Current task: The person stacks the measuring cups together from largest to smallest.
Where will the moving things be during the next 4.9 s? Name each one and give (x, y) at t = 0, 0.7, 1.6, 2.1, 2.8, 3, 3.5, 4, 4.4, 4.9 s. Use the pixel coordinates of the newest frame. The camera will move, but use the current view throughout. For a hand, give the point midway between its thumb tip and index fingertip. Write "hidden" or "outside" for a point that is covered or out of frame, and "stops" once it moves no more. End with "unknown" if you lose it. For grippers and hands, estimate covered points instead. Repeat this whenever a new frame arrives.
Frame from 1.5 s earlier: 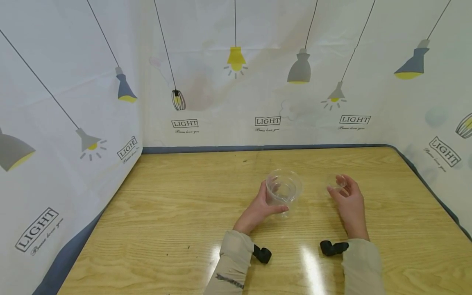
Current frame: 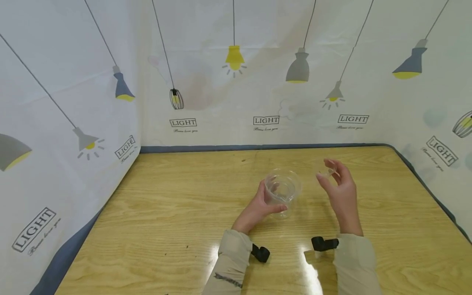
small clear plastic measuring cup: (326, 174) (308, 169) (289, 180) (286, 182) stops
right hand: (319, 166) (301, 163) (281, 174) (278, 178) (278, 180) stops

